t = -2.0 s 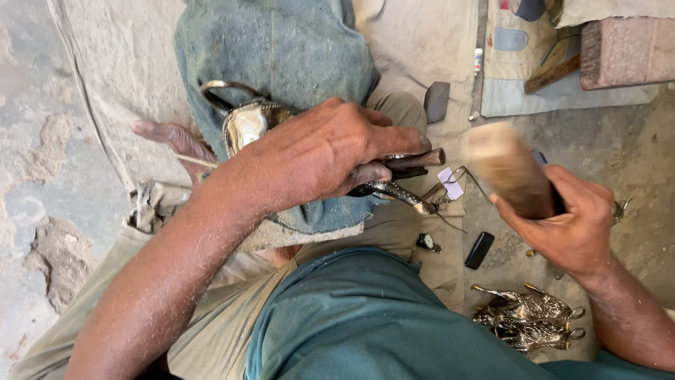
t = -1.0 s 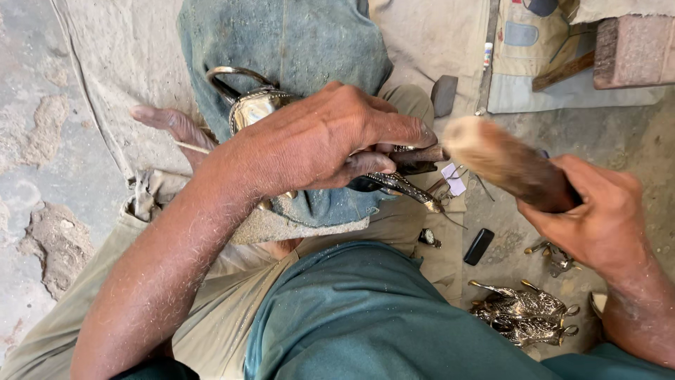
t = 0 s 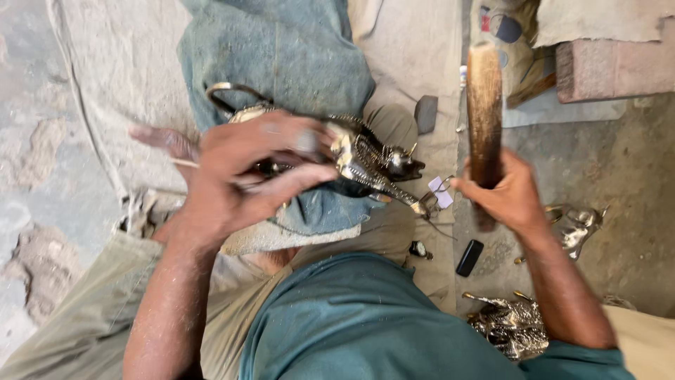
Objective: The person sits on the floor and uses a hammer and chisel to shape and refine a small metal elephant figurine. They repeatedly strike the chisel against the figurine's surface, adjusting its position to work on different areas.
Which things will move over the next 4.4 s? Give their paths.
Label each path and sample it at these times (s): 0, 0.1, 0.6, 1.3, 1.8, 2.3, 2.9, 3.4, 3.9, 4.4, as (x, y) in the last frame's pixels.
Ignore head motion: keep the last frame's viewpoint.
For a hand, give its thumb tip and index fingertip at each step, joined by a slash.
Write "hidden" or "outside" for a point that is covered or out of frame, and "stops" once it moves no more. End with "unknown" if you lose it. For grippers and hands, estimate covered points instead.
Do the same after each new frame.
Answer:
wooden mallet stick: (485, 132) (447, 165) (412, 184) (522, 93) (364, 5) (351, 91) (353, 45) (375, 52) (376, 112) (372, 112)
small steel chisel: (290, 151) (268, 145) (275, 178) (275, 135) (280, 127) (291, 140) (302, 136) (310, 138) hidden hidden
left hand: (328, 175)/(328, 139) (289, 171)/(274, 148) (298, 190)/(287, 173) (300, 150)/(276, 133) (305, 146)/(273, 108) (312, 152)/(292, 125) (317, 155)/(297, 123) (322, 158)/(307, 137) (327, 157)/(315, 134) (330, 160)/(320, 143)
right hand: (453, 183)/(464, 166) (420, 195)/(427, 178) (385, 196)/(392, 184) (454, 165)/(474, 127) (451, 52)/(441, 20) (440, 87)/(413, 37) (442, 87)/(419, 52) (438, 100)/(439, 64) (470, 121)/(454, 81) (462, 118)/(448, 82)

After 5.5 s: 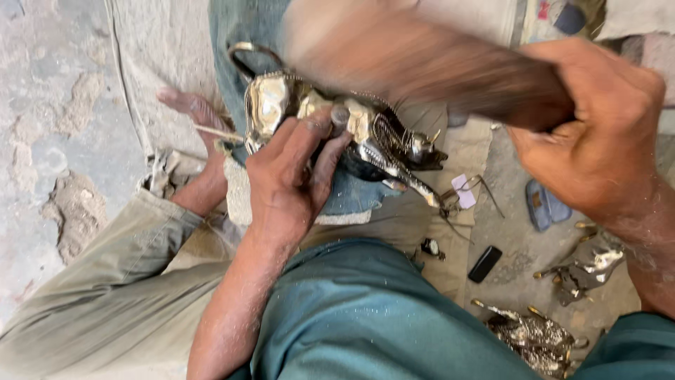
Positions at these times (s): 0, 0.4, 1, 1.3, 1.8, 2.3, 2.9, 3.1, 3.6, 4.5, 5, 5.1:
wooden mallet stick: (443, 65) (478, 75) (500, 85) (515, 43) (524, 40) (533, 36) (528, 28) (526, 25) (528, 12) outside (668, 59) outside
small steel chisel: (339, 121) (339, 118) (338, 121) (334, 112) (328, 108) (329, 110) (329, 102) (329, 100) (328, 96) stops
left hand: (344, 140)/(333, 117) (345, 138)/(332, 115) (347, 135)/(332, 101) (347, 135)/(328, 100) (345, 134)/(322, 92) (345, 132)/(323, 94) (346, 132)/(324, 87) (346, 130)/(322, 83) (345, 129)/(321, 83) (348, 125)/(323, 79) stops
right hand: (528, 117)/(531, 82) (549, 108)/(549, 78) (564, 98)/(572, 72) (580, 100)/(581, 95) (623, 83)/(647, 75) (619, 60)/(629, 47) (617, 40)/(612, 31) (624, 42)/(613, 26) (611, 9)/outside outside (576, 4)/(591, 1) (570, 4)/(586, 0)

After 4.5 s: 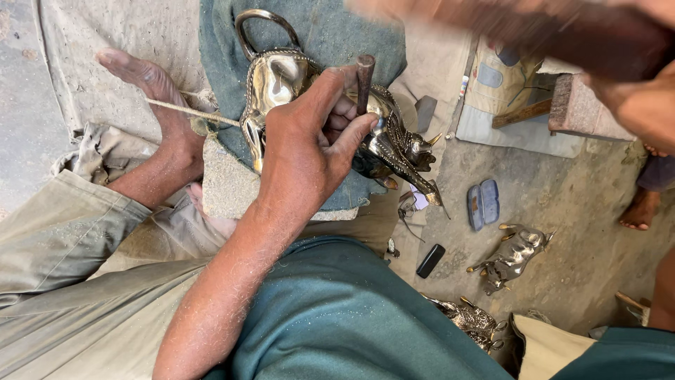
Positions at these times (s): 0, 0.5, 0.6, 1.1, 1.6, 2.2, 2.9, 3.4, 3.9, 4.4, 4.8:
wooden mallet stick: (533, 23) (623, 102) (640, 29) (590, 23) (511, 37) (642, 16) (588, 17) (638, 68) (636, 62) (503, 80) (388, 187)
small steel chisel: (363, 84) (367, 94) (365, 89) (362, 84) (367, 87) (368, 83) (370, 81) (370, 81) (378, 91) (206, 109) (209, 162)
left hand: (376, 122)/(363, 74) (379, 124)/(365, 70) (375, 122)/(363, 70) (378, 122)/(362, 71) (378, 121)/(364, 73) (380, 124)/(365, 73) (389, 117)/(377, 61) (383, 120)/(368, 68) (389, 126)/(377, 75) (257, 137)/(213, 107) (245, 164)/(222, 153)
right hand: (564, 40)/(567, 43) (565, 48)/(572, 48) (561, 46)/(569, 46) (541, 47)/(551, 45) (536, 41)/(550, 38) (518, 28)/(538, 21) (508, 27)/(537, 31) (537, 40)/(554, 23) (566, 51)/(572, 33) (453, 143)/(470, 113) (348, 185)/(354, 157)

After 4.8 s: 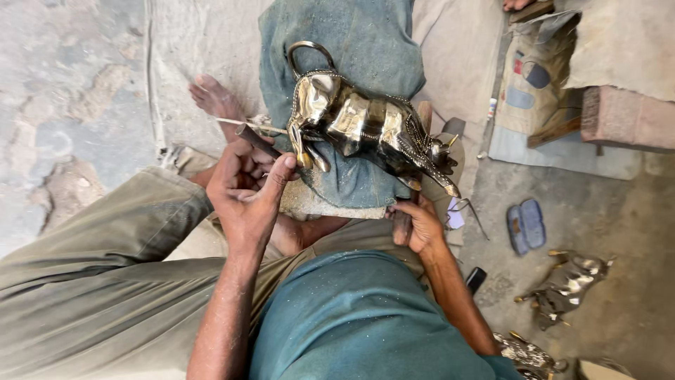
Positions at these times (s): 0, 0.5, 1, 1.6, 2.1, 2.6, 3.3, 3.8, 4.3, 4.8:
wooden mallet stick: (412, 177) (446, 180) (408, 170) (419, 184) (518, 225) (483, 191) (428, 202) (467, 187) (492, 187) (438, 166)
small steel chisel: (262, 144) (272, 106) (266, 111) (279, 108) (346, 124) (374, 133) (380, 145) (377, 147) stops
shiny brass animal figurine with looped tail: (362, 123) (364, 128) (361, 121) (362, 148) stops
stone slab covered with denim: (337, 146) (339, 140) (334, 139) (334, 164) stops
left hand: (289, 146)/(272, 138) (290, 67)/(298, 79) (269, 70)/(291, 87) (300, 117)/(299, 107) (339, 143)/(352, 108) (336, 143)/(370, 118) (342, 144)/(376, 127) (337, 147)/(372, 130) (334, 145)/(368, 128) (333, 141)/(368, 127)
right hand: (375, 175)/(382, 153) (421, 157)/(410, 135) (387, 145)/(368, 144) (394, 185)/(394, 182) (446, 264)/(463, 229) (436, 269)/(440, 238) (434, 261)/(441, 239) (428, 255)/(439, 236) (436, 239)/(442, 209) (424, 244)/(437, 213)

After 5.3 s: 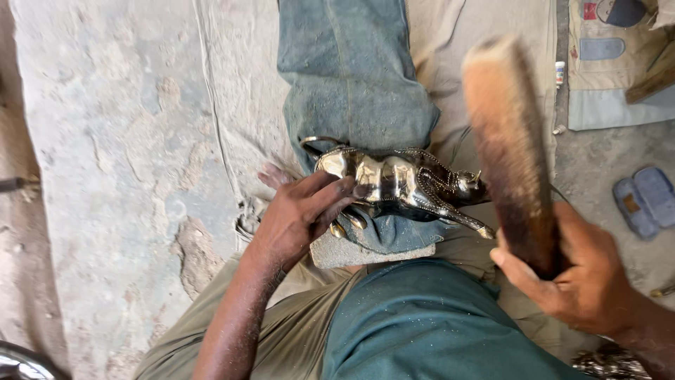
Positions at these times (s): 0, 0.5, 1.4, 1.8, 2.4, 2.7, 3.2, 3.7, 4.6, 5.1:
wooden mallet stick: (514, 164) (437, 209) (414, 185) (399, 198) (408, 195) (384, 190) (364, 198) (388, 189) (375, 197) (356, 215)
left hand: (348, 205)/(353, 184) (331, 215)/(335, 188) (325, 209)/(326, 203) (323, 212)/(318, 204) (319, 208)/(313, 198) (327, 205)/(314, 197) (329, 200)/(316, 189) (326, 203)/(315, 191) (327, 199)/(314, 185) (329, 206)/(320, 184)
right hand: (502, 260)/(518, 225) (506, 223)/(510, 186) (498, 192)/(487, 166) (504, 200)/(476, 163) (495, 203)/(467, 165) (486, 192)/(460, 159) (466, 186)/(442, 161) (480, 192)/(450, 159) (469, 189)/(434, 158) (471, 199)/(433, 165)

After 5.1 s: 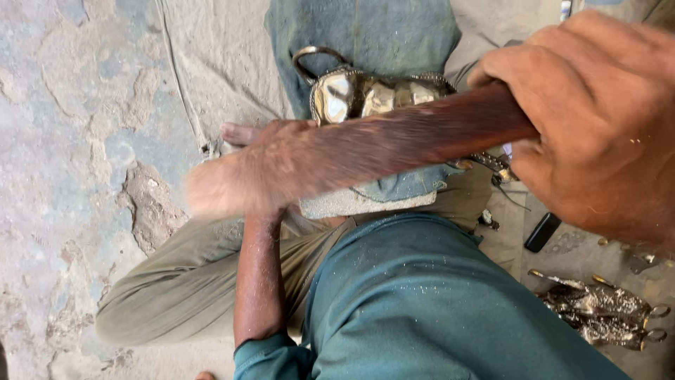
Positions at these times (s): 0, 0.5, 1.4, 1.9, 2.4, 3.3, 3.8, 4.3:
wooden mallet stick: (374, 146) (346, 78) (363, 65) (352, 44) (334, 31) (317, 17) (334, 3) hidden
small steel chisel: hidden hidden hidden (310, 123) (310, 108) (308, 96) stops
left hand: (317, 146)/(308, 118) (320, 139)/(305, 133) (321, 133)/(301, 126) (325, 133)/(306, 116) (329, 125)/(299, 97) (328, 118)/(299, 87) (325, 115)/(297, 90) (330, 117)/(304, 103)
right hand: (532, 126)/(499, 72) (515, 99)/(497, 53) (486, 54)/(455, 23) (469, 44)/(438, 7) (451, 30)/(418, 8) (423, 4)/outside (400, 6)/outside unknown

